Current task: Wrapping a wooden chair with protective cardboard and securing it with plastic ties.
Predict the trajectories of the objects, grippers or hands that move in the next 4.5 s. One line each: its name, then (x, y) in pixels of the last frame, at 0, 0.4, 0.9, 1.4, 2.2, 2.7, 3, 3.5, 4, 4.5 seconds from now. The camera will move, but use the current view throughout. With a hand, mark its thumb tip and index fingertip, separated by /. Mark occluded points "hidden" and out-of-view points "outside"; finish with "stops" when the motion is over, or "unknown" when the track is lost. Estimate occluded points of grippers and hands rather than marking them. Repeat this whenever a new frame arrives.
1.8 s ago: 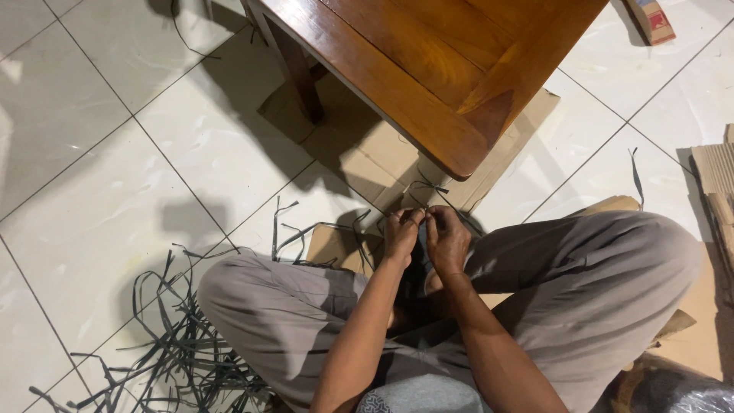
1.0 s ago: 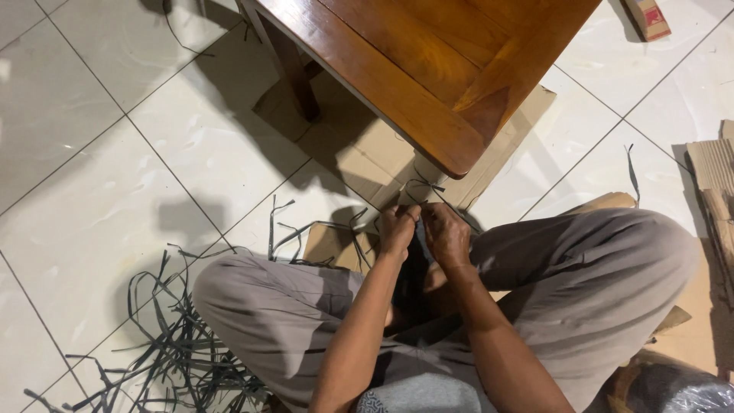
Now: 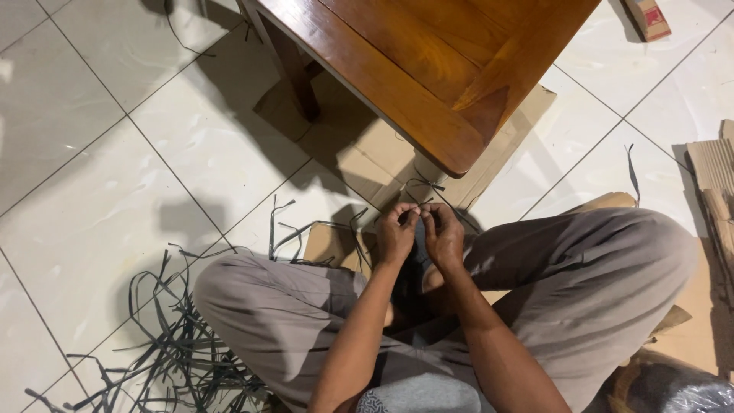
short black plastic tie: (420, 206) (420, 208) (421, 210) (419, 215) (420, 222) (420, 223) (418, 223) (411, 224) (412, 228) (396, 237)
left hand: (415, 212)/(416, 210) (413, 210)/(414, 208) (412, 209)/(412, 210) (410, 209)/(410, 209) (424, 212)/(425, 216) (423, 211)/(419, 213) (420, 212)/(419, 214) (417, 213)/(416, 215) (413, 220)/(412, 221) (391, 218)/(391, 223)
right hand: (423, 214)/(424, 211) (429, 213)/(431, 208) (429, 219)/(432, 217) (423, 222)/(421, 227) (426, 224)/(421, 229) (421, 225)/(418, 230) (420, 227)/(417, 232) (413, 234)/(409, 239) (412, 238)/(407, 245) (404, 239)/(400, 243)

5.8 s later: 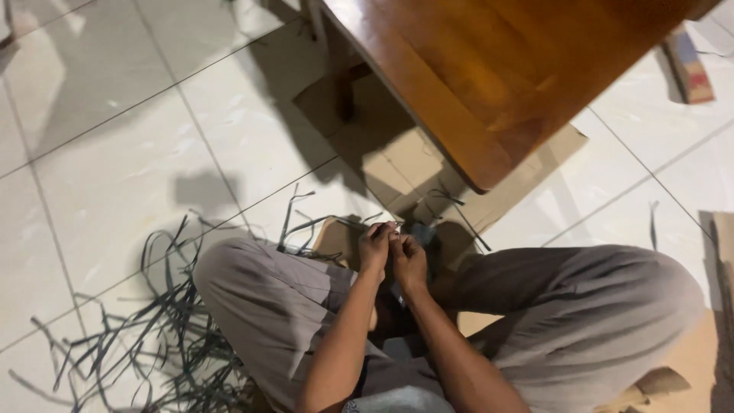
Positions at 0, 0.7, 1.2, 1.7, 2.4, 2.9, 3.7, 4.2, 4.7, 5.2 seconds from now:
short black plastic tie: (393, 229) (317, 283) (324, 287) (324, 280) hidden hidden hidden hidden hidden hidden
long black plastic tie: hidden hidden hidden (277, 247) (317, 246) (343, 240) (396, 231) (397, 235) (395, 236) (395, 229)
left hand: (390, 223)/(393, 225) (304, 278)/(305, 272) (304, 268)/(299, 256) (270, 234)/(266, 225) (303, 237)/(299, 233) (320, 227)/(319, 226) (376, 216)/(371, 221) (397, 239)/(393, 234) (399, 244)/(388, 240) (391, 231)/(392, 229)
right hand: (393, 232)/(392, 247) (321, 293)/(320, 294) (330, 296)/(334, 294) (326, 286)/(332, 288) (325, 252)/(326, 247) (363, 246)/(368, 255) (425, 241)/(421, 251) (402, 233)/(401, 235) (395, 231)/(396, 236) (398, 232)/(394, 238)

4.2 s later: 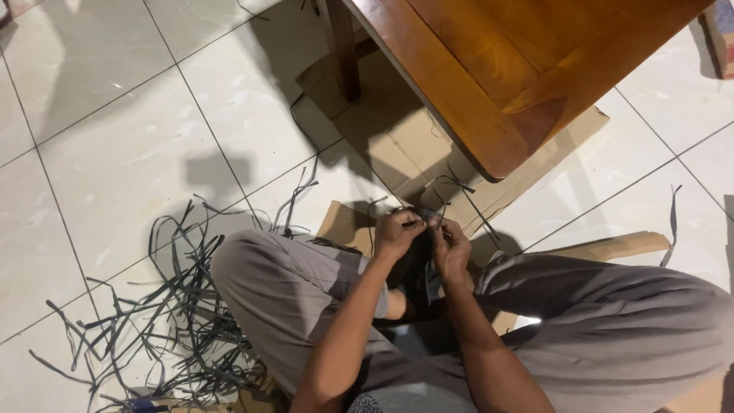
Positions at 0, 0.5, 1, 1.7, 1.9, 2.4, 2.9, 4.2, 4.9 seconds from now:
left hand: (425, 226)/(421, 221) (428, 231)/(416, 227) (422, 219)/(422, 216) (416, 217)/(416, 215) (416, 218)/(416, 215) (411, 216)/(413, 213) (419, 222)/(417, 218) stops
right hand: (433, 220)/(432, 222) (427, 219)/(428, 224) (430, 220)/(425, 225) (422, 227)/(422, 227) (427, 225)/(424, 226) (419, 228)/(420, 239) (418, 228)/(420, 231) stops

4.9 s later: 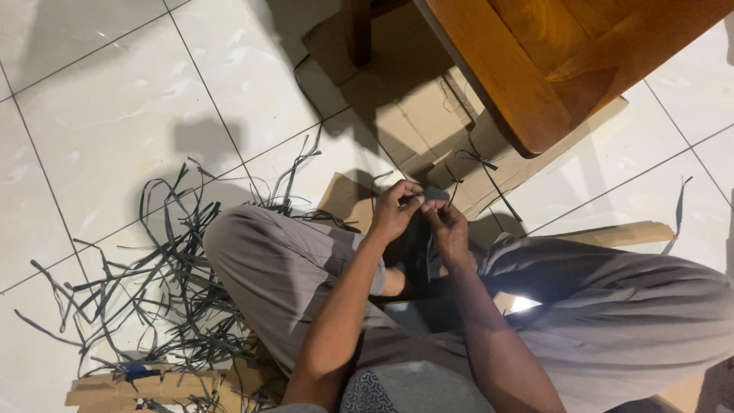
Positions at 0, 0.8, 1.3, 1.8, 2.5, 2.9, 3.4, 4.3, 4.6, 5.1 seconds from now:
long black plastic tie: (423, 202) (389, 194) (412, 195) (436, 184) (453, 197) (445, 195) (445, 199) stops
left hand: (422, 199)/(420, 191) (331, 172)/(325, 169) (383, 177)/(384, 171) (413, 174)/(413, 173) (451, 171)/(450, 168) (424, 183)/(423, 185) (434, 193)/(431, 191) (441, 202)/(437, 200) stops
right hand: (422, 207)/(427, 209) (431, 213)/(432, 216) (443, 205)/(452, 193) (477, 203)/(467, 201) (479, 199)/(478, 196) (475, 205)/(478, 202) (456, 202)/(454, 207) (450, 204)/(447, 208) (447, 205)/(442, 207) (439, 201)/(438, 210)

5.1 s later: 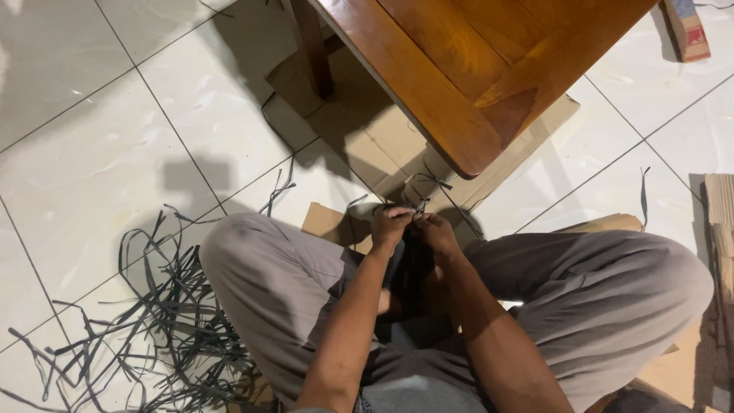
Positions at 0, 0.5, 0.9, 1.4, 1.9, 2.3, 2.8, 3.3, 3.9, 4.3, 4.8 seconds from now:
right hand: (413, 214)/(412, 223) (414, 224)/(415, 224) (423, 228)/(420, 228) (417, 227)/(423, 228) (414, 226)/(419, 217) (414, 221)/(419, 224) (419, 217)/(422, 219) (418, 218)/(422, 221) (423, 217)/(427, 218) (433, 213)/(435, 211) (432, 213)/(434, 209)

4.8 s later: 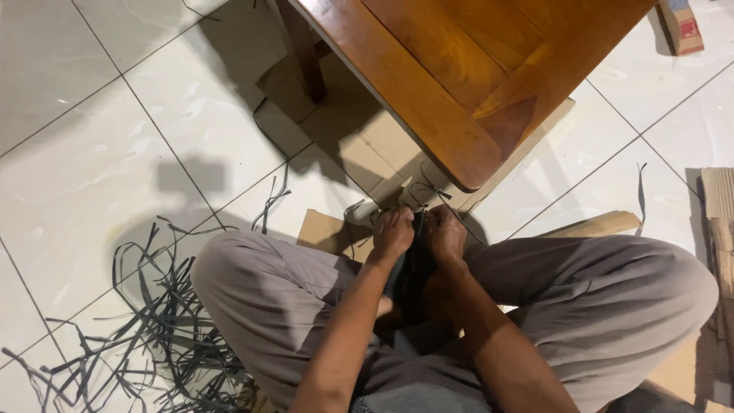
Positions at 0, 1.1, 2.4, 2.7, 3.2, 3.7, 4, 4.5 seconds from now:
right hand: (430, 216)/(432, 212) (427, 225)/(429, 227) (420, 221)/(422, 220) (420, 222)/(418, 216) (419, 219)/(417, 217) (424, 217)/(428, 217) (424, 217)/(424, 216) (424, 216)/(421, 214)

